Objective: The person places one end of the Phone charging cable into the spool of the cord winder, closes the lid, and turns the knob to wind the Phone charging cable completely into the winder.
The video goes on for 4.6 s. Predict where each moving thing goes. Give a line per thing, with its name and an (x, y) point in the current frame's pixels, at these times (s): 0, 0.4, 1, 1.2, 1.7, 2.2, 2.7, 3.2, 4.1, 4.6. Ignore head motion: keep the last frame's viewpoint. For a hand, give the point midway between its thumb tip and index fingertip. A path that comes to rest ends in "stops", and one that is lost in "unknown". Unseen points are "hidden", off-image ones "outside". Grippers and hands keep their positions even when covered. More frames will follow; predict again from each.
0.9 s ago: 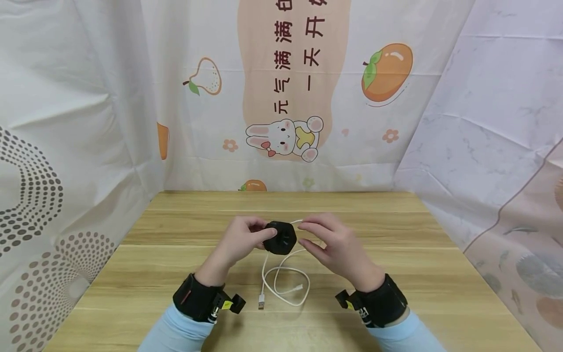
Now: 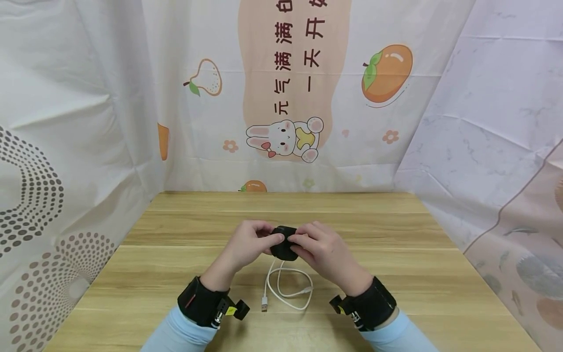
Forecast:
black cord winder: (283, 243) (284, 243) (286, 240) (287, 239) (290, 233) (295, 230) (294, 230) (281, 224) (282, 226) (286, 229)
white charging cable: (280, 271) (280, 271) (283, 271) (288, 271) (295, 277) (299, 272) (300, 273) (295, 270) stops
left hand: (287, 238) (287, 238) (288, 236) (288, 235) (290, 233) (296, 235) (295, 235) (282, 225) (279, 224) (285, 228)
right hand: (295, 246) (295, 247) (297, 244) (297, 242) (301, 237) (305, 239) (303, 241) (310, 237) (304, 240) (296, 238)

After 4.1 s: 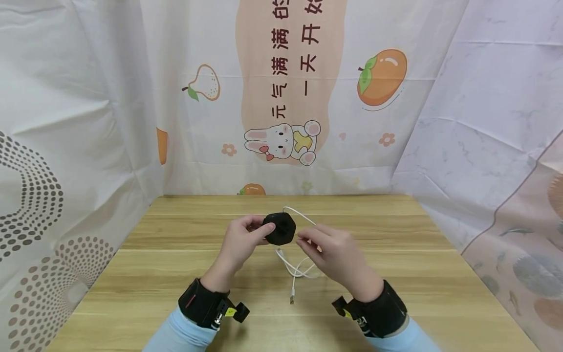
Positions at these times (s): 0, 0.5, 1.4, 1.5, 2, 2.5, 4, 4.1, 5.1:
black cord winder: (280, 228) (284, 231) (287, 227) (287, 226) (289, 221) (289, 220) (271, 212) (272, 212) (288, 232)
white charging cable: (291, 267) (291, 268) (294, 267) (293, 265) (326, 223) (320, 225) (259, 235) (254, 230) (274, 240)
left hand: (277, 226) (283, 230) (288, 232) (289, 231) (290, 232) (289, 232) (265, 214) (266, 214) (285, 231)
right hand: (302, 241) (294, 240) (299, 239) (299, 238) (302, 234) (302, 232) (327, 222) (327, 222) (302, 236)

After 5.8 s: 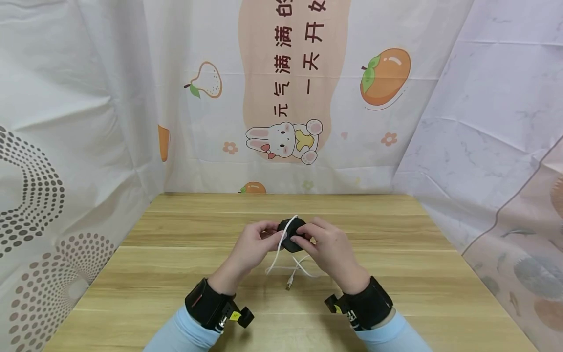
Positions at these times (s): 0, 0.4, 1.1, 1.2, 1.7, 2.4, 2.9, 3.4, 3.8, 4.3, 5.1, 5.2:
black cord winder: (291, 234) (292, 233) (294, 227) (293, 227) (288, 226) (284, 224) (290, 231) (292, 233) (295, 231) (295, 226) stops
white charging cable: (280, 242) (273, 239) (278, 234) (277, 234) (270, 231) (262, 229) (269, 231) (274, 233) (279, 233) stops
left hand: (290, 233) (292, 233) (293, 234) (293, 234) (286, 229) (280, 226) (288, 231) (291, 235) stops
right hand: (301, 239) (303, 238) (305, 237) (305, 237) (302, 234) (317, 226) (312, 231) (302, 240) stops

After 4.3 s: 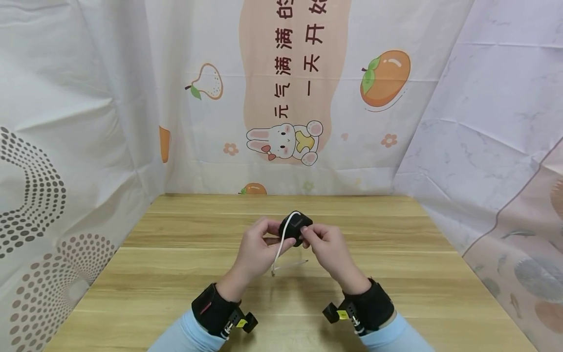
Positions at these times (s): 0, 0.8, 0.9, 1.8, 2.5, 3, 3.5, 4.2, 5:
white charging cable: (283, 236) (283, 237) (282, 237) (264, 231) (264, 234) (269, 237) (271, 239) (274, 237) (282, 236)
left hand: (295, 237) (294, 238) (293, 237) (283, 227) (286, 229) (290, 234) (292, 234) stops
right hand: (308, 237) (307, 237) (306, 238) (317, 225) (312, 232) (303, 240) (303, 239) (303, 237) (308, 239)

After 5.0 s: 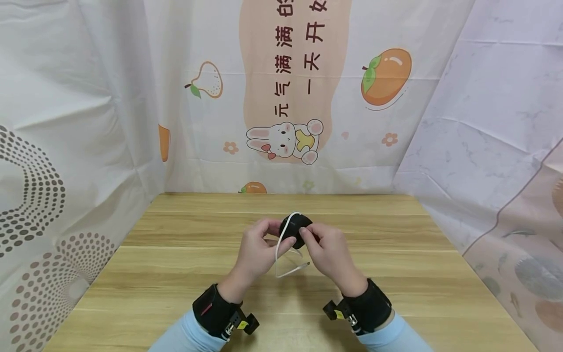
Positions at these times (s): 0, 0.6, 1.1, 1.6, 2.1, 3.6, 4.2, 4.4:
black cord winder: (296, 229) (295, 224) (289, 225) (281, 224) (285, 234) (296, 228) (293, 230) (288, 231)
white charging cable: (281, 236) (282, 237) (268, 234) (254, 226) (254, 225) (274, 239) (267, 235) (262, 227)
left hand: (296, 235) (295, 235) (289, 230) (277, 224) (282, 227) (295, 242) (290, 234) (284, 228)
right hand: (308, 239) (308, 234) (305, 232) (312, 227) (310, 233) (310, 236) (310, 237) (314, 230)

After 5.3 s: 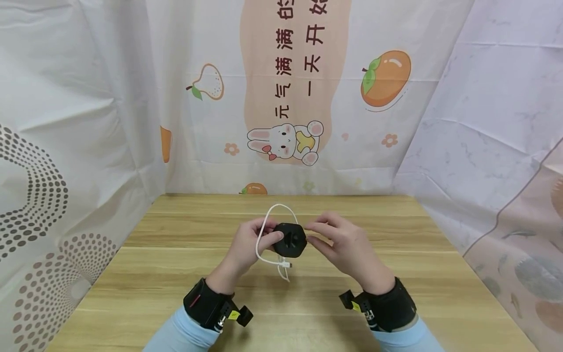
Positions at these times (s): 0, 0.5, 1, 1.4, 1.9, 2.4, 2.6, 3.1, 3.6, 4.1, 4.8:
white charging cable: (262, 227) (267, 231) (265, 230) (271, 229) (281, 231) (278, 230) (275, 230) (268, 225) (271, 226) (278, 229) (284, 233)
right hand: (311, 236) (300, 250) (302, 246) (305, 244) (308, 242) (304, 242) (305, 238) (314, 235) (308, 240) stops

